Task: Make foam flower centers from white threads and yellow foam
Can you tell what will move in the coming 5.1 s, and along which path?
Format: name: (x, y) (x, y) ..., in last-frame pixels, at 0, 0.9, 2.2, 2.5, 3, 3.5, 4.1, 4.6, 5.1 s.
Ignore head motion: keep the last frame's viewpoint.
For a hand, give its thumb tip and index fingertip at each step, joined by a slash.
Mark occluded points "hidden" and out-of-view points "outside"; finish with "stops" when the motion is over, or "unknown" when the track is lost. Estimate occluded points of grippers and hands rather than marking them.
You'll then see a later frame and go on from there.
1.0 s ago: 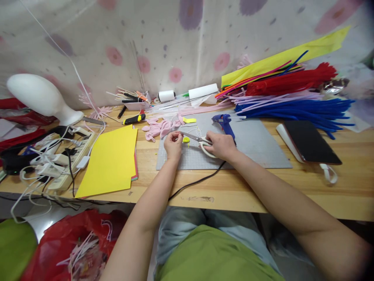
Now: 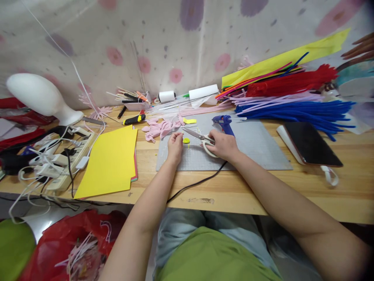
white-handled scissors: (202, 138) (202, 140) (203, 139) (207, 134) (285, 102) (253, 121) (257, 127) stops
right hand: (203, 144)/(209, 139) (206, 145)/(209, 141) (207, 143)/(210, 140) (208, 138)/(214, 135) (265, 107)/(282, 106) (255, 124)/(261, 120) (187, 137)/(187, 138) (194, 129)/(200, 137) (197, 130)/(203, 133)

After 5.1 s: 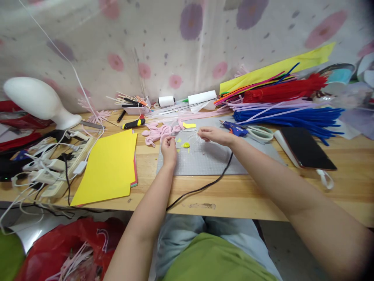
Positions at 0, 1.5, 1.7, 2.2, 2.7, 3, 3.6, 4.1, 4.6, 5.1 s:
left hand: (173, 139)/(174, 138) (134, 150)/(128, 140) (133, 148)/(129, 139) (133, 149)/(131, 142) (189, 134)/(191, 135) (205, 143)/(201, 147) (199, 143)/(199, 146) (190, 152)/(188, 155) (166, 136)/(164, 141) (169, 136)/(166, 140)
right hand: (197, 135)/(203, 138) (203, 134)/(211, 140) (204, 135)/(212, 140) (202, 133)/(211, 141) (194, 135)/(205, 143) (198, 134)/(208, 145) (196, 138)/(202, 142) (198, 135)/(202, 138) (202, 125)/(205, 128) (229, 135)/(239, 132)

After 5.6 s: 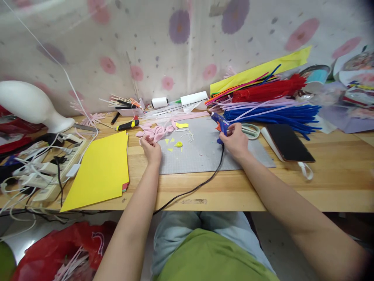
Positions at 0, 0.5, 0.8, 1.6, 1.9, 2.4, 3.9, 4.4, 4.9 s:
short pink pipe cleaner: hidden hidden hidden hidden hidden hidden (174, 127) (170, 138) (172, 141)
left hand: (153, 144)/(149, 136) (158, 145)/(156, 137) (159, 144)/(159, 142) (158, 142)/(158, 139) (175, 134)/(176, 133) (179, 128)/(181, 127) (141, 146)/(140, 150) (170, 136)/(176, 139) (173, 138)/(175, 139)
right hand: (221, 134)/(228, 129) (219, 132)/(225, 125) (222, 131)/(224, 125) (218, 137)/(222, 133) (210, 141)/(213, 145) (207, 144)/(211, 149) (174, 130)/(182, 133) (173, 140)/(172, 142) (180, 148)/(177, 145)

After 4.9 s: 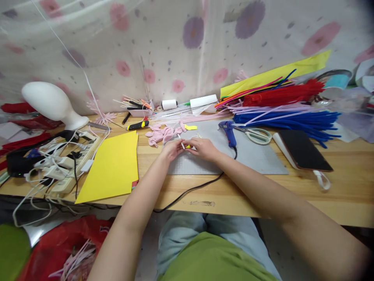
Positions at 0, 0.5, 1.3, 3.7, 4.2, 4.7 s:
white-handled scissors: (253, 134) (251, 132) hidden (182, 142) (196, 126) (263, 108)
short pink pipe cleaner: (181, 142) (183, 145) (177, 144) (163, 138) (166, 143) (171, 142)
left hand: (182, 139)/(184, 141) (186, 142)/(187, 144) (180, 141)/(178, 142) (168, 135)/(166, 137) (158, 132)/(170, 137) (173, 138)/(174, 136)
right hand: (189, 149)/(186, 146) (256, 136)/(257, 133) unknown

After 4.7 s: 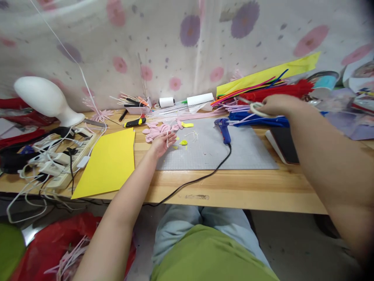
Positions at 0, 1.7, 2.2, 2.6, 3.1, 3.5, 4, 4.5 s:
white-handled scissors: (255, 106) (241, 131) stops
short pink pipe cleaner: (168, 139) (168, 131) hidden hidden hidden hidden hidden hidden
right hand: (249, 104)/(257, 106) (181, 129)/(184, 129) (174, 137)/(178, 134) (161, 144)/(161, 143) (205, 140)/(206, 136) (220, 145)/(227, 148) (223, 138)/(236, 143) (235, 135)/(238, 133)

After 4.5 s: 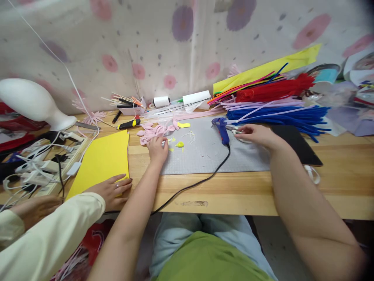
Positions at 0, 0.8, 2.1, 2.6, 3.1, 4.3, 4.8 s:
blue hot glue gun: (221, 126) (221, 125) (198, 138) (197, 138) hidden (198, 138) (219, 122)
white thread with yellow foam tip: (171, 140) (171, 140) (179, 140) (179, 140) (179, 139) (179, 139) (177, 136)
left hand: (166, 141)/(167, 140) (170, 150)/(169, 150) (179, 139)/(176, 135) stops
right hand: (233, 135)/(237, 132) (215, 133)/(218, 131) (193, 144)/(194, 144) (193, 145)/(194, 146) unknown

